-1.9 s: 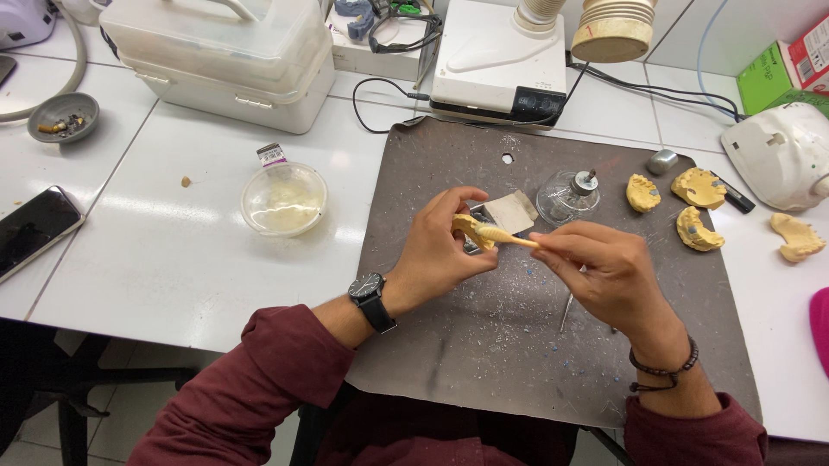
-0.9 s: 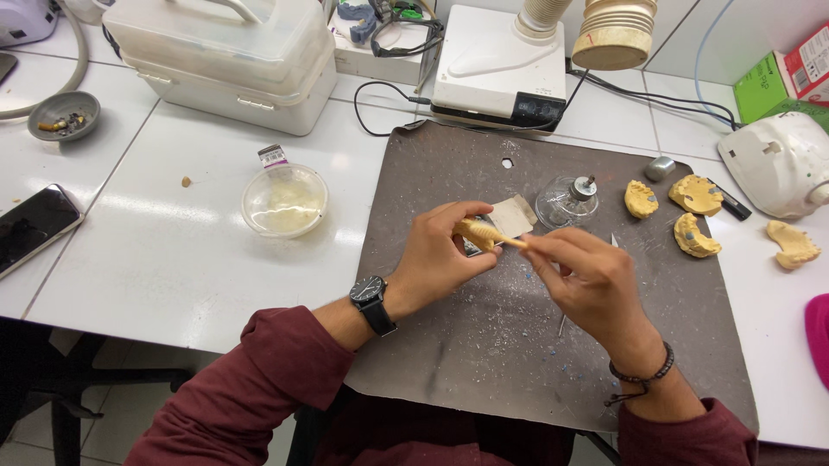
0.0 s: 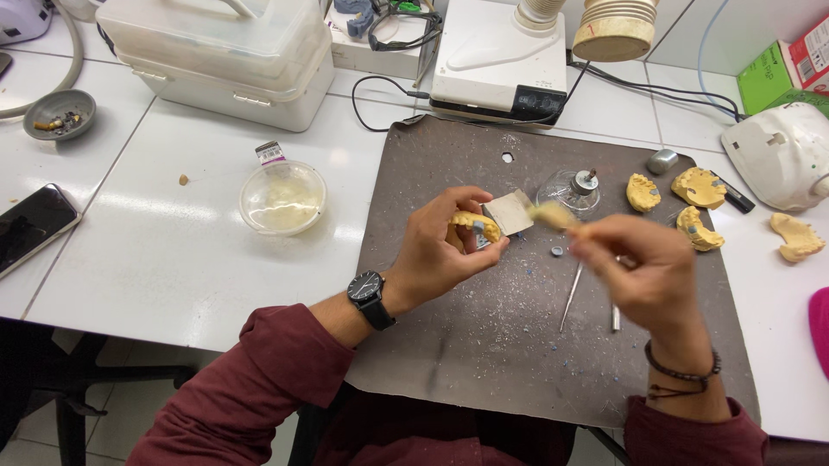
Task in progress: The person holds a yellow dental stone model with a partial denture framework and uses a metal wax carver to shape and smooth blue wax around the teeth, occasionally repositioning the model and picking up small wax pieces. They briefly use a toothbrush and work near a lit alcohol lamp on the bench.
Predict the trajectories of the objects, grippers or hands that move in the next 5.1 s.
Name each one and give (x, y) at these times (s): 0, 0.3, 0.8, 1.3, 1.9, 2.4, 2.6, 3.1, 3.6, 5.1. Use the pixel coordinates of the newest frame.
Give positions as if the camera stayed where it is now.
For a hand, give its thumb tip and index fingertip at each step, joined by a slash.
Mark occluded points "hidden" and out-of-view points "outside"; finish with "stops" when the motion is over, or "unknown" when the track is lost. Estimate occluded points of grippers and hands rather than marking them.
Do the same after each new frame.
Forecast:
yellow dental model with blue wax: (475, 228) (481, 235) (480, 237) (482, 245) (484, 247) (489, 256) (489, 261) (487, 269) stops
yellow toothbrush: (606, 246) (659, 253) (642, 265) stops
long thin metal wax carver: (574, 282) (574, 282) (604, 269) (660, 302) (662, 263) (633, 266) (621, 289) (602, 329) (590, 339) (591, 338)
left hand: (503, 248)/(489, 199) (507, 252)/(493, 221) (505, 253)/(492, 221) (507, 264)/(494, 224) (515, 269)/(501, 226) (519, 274)/(505, 243) (512, 275)/(501, 250) (514, 293)/(502, 259) stops
right hand: (577, 243)/(572, 237) (643, 225)/(660, 219) (590, 259)/(591, 243) (616, 268)/(612, 248) (613, 234)/(568, 216) (650, 243)/(562, 268) (544, 285)/(550, 273) (515, 293)/(525, 285) (511, 291)/(526, 288) (507, 295)/(521, 288)

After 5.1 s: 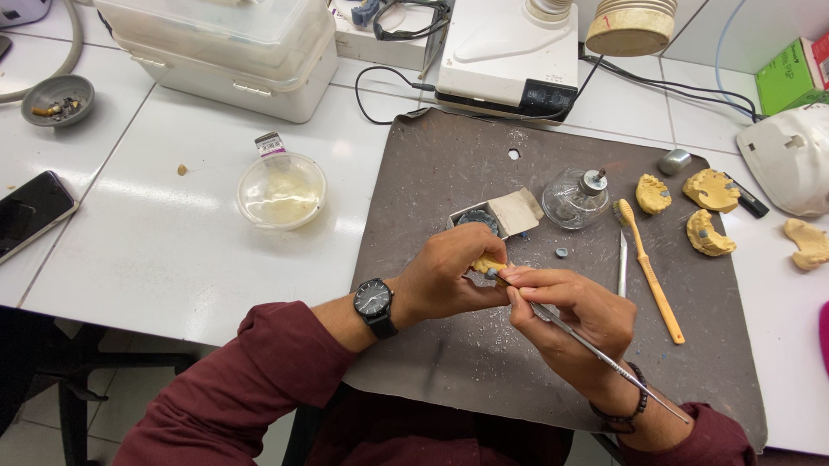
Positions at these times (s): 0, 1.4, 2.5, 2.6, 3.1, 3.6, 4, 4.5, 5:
long thin metal wax carver: (595, 349) (603, 309) (597, 328) (597, 328) (599, 329) stops
left hand: (516, 294)/(500, 259) (515, 288)/(514, 229) (516, 294)/(497, 258) stops
right hand: (508, 295)/(523, 289) (537, 272)/(533, 247) (517, 290)/(523, 282) (516, 291)/(524, 283) (518, 291)/(525, 285) (516, 292)/(524, 286) (517, 292)/(525, 286) (517, 290)/(525, 284) (514, 297)/(520, 291)

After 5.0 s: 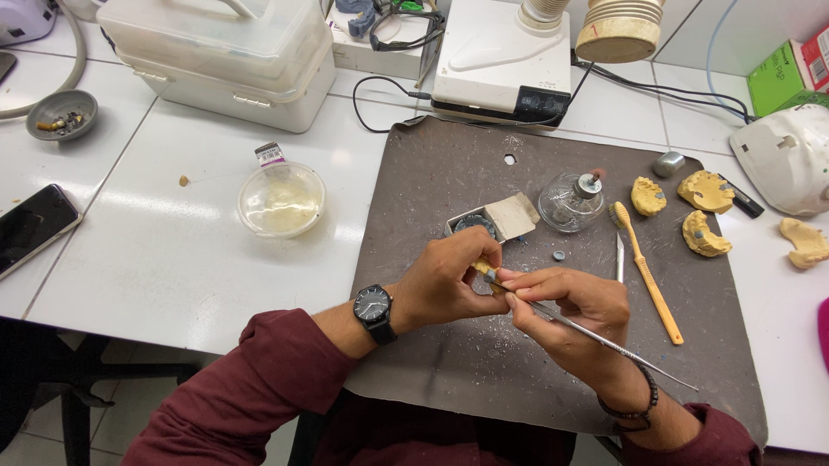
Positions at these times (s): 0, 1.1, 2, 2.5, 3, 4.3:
yellow dental model with blue wax: (490, 274) (517, 235) (507, 254) stops
long thin metal wax carver: (596, 337) (627, 299) (617, 328) (610, 332) (603, 343) (614, 329)
left hand: (514, 298)/(494, 264) (501, 249)/(513, 201) (518, 289)/(519, 217) (516, 286)/(517, 217) (515, 284)/(514, 216) (518, 290)/(522, 213)
right hand: (514, 300)/(519, 294) (578, 250)/(562, 244) (537, 281)/(547, 278) (533, 283)/(541, 280) (528, 281)/(537, 278) (536, 284)/(544, 279)

